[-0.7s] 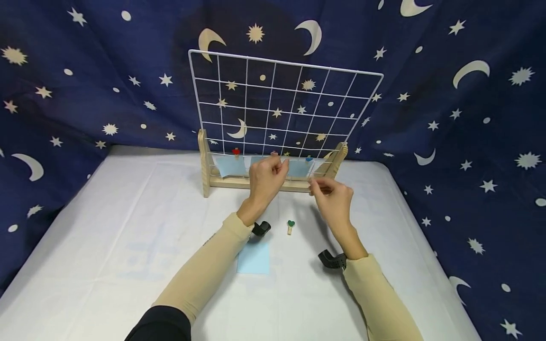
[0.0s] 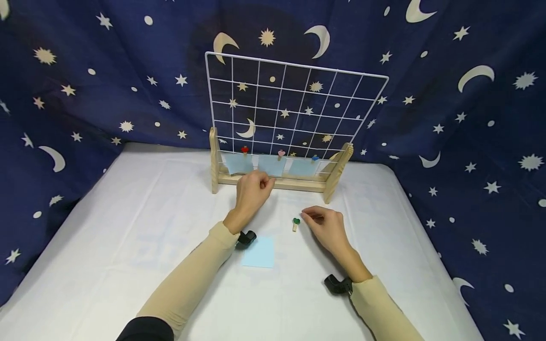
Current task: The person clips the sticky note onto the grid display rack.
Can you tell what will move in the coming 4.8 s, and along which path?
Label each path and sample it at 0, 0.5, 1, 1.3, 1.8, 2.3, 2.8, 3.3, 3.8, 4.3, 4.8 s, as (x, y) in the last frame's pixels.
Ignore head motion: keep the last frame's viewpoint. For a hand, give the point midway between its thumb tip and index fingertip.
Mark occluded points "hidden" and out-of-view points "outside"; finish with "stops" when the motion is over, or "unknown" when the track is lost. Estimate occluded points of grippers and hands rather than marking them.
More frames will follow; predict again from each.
left hand: (278, 184) (271, 203) (259, 221) (261, 230) (260, 242) (260, 243) (260, 241) (260, 239) (260, 235) (259, 233) (259, 228)
right hand: (311, 213) (307, 219) (304, 223) stops

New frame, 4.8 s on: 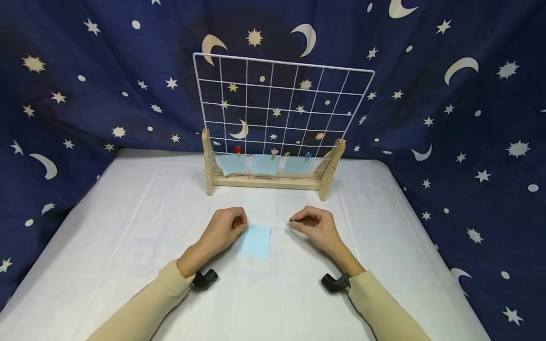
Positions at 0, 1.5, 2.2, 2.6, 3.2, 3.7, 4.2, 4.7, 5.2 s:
light blue sticky note: (255, 242) (250, 169) (253, 147) (252, 138) stops
small wooden clothespin with green top: (293, 222) (277, 160) (271, 135) (271, 125) stops
left hand: (254, 227) (250, 158) (251, 137) (248, 129) (248, 126) (247, 126) (247, 125) (246, 124) (242, 121)
right hand: (301, 224) (289, 162) (284, 136) (281, 124) (277, 123) (278, 122) (277, 120) (280, 119) (288, 123)

